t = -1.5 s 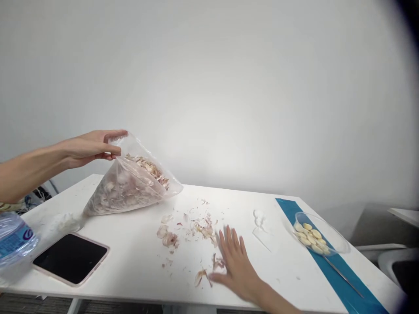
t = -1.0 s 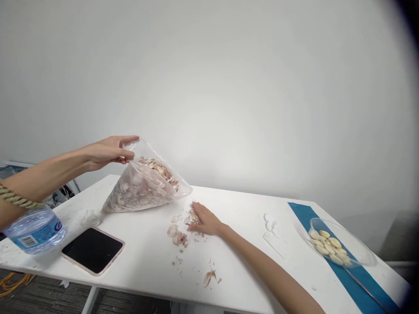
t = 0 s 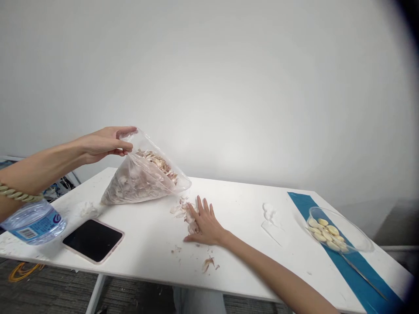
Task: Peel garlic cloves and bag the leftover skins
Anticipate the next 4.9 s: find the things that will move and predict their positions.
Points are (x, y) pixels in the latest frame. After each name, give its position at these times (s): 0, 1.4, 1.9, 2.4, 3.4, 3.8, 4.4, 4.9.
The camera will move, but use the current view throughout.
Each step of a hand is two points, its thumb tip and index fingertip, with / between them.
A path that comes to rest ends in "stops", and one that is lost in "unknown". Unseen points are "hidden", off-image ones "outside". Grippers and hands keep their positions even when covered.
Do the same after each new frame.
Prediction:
loose garlic skin scraps: (191, 220) (196, 216) (196, 216) (196, 216) (177, 222) (191, 223) (194, 243) (185, 226)
left hand: (135, 152)/(138, 130) (137, 160)/(145, 133) (137, 155)/(144, 129) (134, 146)/(141, 125) (125, 147)/(129, 129) (130, 147)/(133, 129) stops
right hand: (184, 244)/(186, 204) (186, 175)/(190, 185) (137, 153)/(140, 146) (209, 210)/(216, 195) (174, 214)/(164, 217) (136, 234)/(131, 225) (186, 246)/(177, 229) (182, 237)/(170, 225)

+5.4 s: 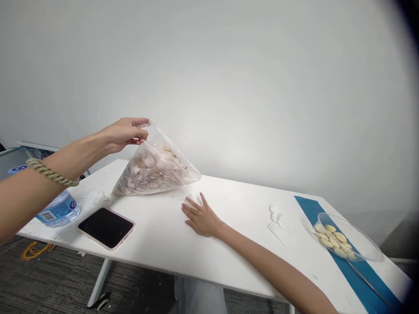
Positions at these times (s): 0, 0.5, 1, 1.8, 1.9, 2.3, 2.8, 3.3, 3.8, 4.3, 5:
loose garlic skin scraps: (195, 214) (199, 216) (203, 219) (199, 225) (200, 223) (203, 226) (203, 226) (203, 226) (203, 229) (203, 232) (210, 230)
left hand: (149, 140)/(152, 123) (148, 141)/(149, 124) (149, 144)/(151, 127) (156, 145)/(158, 128) (156, 145)/(158, 129) (154, 154)/(162, 128) (153, 153)/(163, 126) (151, 146)/(158, 124) (156, 146)/(159, 127) stops
right hand: (183, 224)/(176, 211) (179, 204)/(182, 193) (202, 205)/(195, 202) (195, 221)/(184, 218) (196, 218)/(188, 216) (209, 176)/(209, 174) (164, 155)/(159, 147) (207, 175)/(206, 162) (193, 236)/(183, 222) (205, 248)/(200, 224) (212, 226)/(206, 229)

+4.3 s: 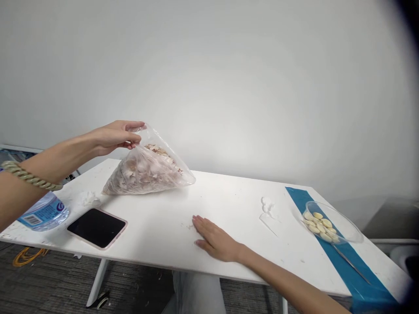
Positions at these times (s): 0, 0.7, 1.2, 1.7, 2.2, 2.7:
left hand: (142, 145)/(146, 125) (142, 144)/(146, 126) (140, 149)/(150, 125) (142, 149)/(152, 125) (149, 149)/(158, 127) (145, 148)/(154, 127)
right hand: (198, 242)/(193, 219) (205, 220)/(199, 223) (161, 147)/(155, 145) (195, 178)/(190, 167) (203, 234)/(198, 224) (206, 204)/(202, 202)

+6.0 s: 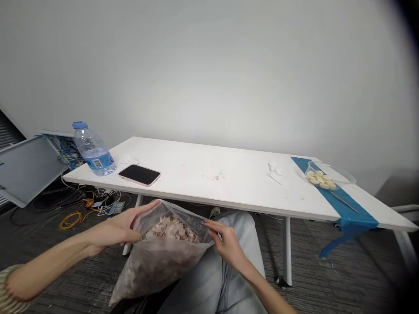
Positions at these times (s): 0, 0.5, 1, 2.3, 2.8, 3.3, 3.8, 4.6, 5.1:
clear plastic bag of garlic skins: (164, 249) (194, 235) (189, 233) (193, 235) (192, 233) (195, 232) (193, 234) (189, 236) (193, 231)
white paper tissue: (274, 173) (274, 173) (274, 173) (204, 174) (206, 171) (195, 181) (202, 174) (212, 173) (265, 165)
loose garlic skin scraps: (216, 176) (216, 176) (216, 176) (209, 183) (206, 188) hidden hidden hidden hidden
right hand: (211, 231)/(202, 224) (225, 215)/(223, 208) (238, 207)/(234, 201) (216, 181)/(207, 184) (218, 180)/(210, 184) (209, 191)/(198, 194) (215, 183)/(204, 184) (226, 179)/(214, 177) (257, 162)/(260, 162)

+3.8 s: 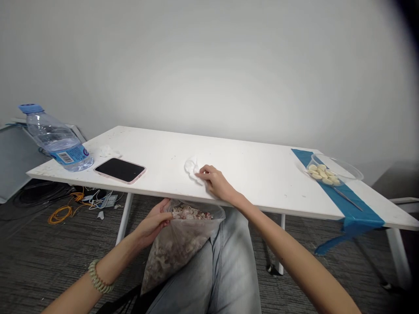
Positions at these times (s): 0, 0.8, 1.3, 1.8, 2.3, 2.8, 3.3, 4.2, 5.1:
clear plastic bag of garlic skins: (181, 238) (176, 241) (181, 234) (177, 234) (174, 237) (169, 238) (168, 235) (154, 238) hidden
white paper tissue: (193, 169) (204, 168) (264, 158) (205, 148) (173, 177) (178, 159) (206, 138) (152, 175) (149, 175)
left hand: (174, 218)/(180, 198) (170, 217)/(175, 196) (169, 214)/(173, 196) (169, 214)/(173, 197) (166, 214)/(172, 197) (161, 214)/(167, 199) (157, 218)/(169, 198) (147, 218)/(159, 197) unknown
right hand: (207, 180)/(195, 181) (219, 176)/(206, 173) (255, 155)/(258, 155) (215, 159)/(207, 161) (195, 192)/(176, 191) (202, 173)/(182, 169) (202, 149)/(205, 147) (180, 185)/(159, 184) (158, 179)/(150, 181)

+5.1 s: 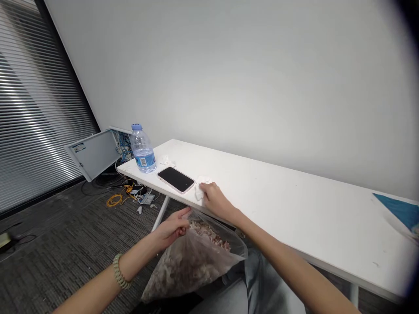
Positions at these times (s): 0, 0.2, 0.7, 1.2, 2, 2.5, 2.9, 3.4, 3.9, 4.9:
clear plastic bag of garlic skins: hidden hidden (186, 255) (199, 258) (222, 259) (228, 258) (228, 260) (217, 267) (210, 267) (217, 277)
white paper tissue: (202, 188) (200, 183) (200, 218) (253, 171) (223, 180) (349, 212) (357, 237) (235, 216) (222, 229) (361, 206)
right hand: (207, 193)/(199, 193) (195, 203)/(189, 199) (217, 236)/(200, 234) (263, 190)/(250, 183) (235, 193)/(221, 188) (394, 253)/(350, 221) (374, 266)/(349, 239) (253, 248)/(236, 230) (245, 252)/(230, 238) (348, 222)/(353, 215)

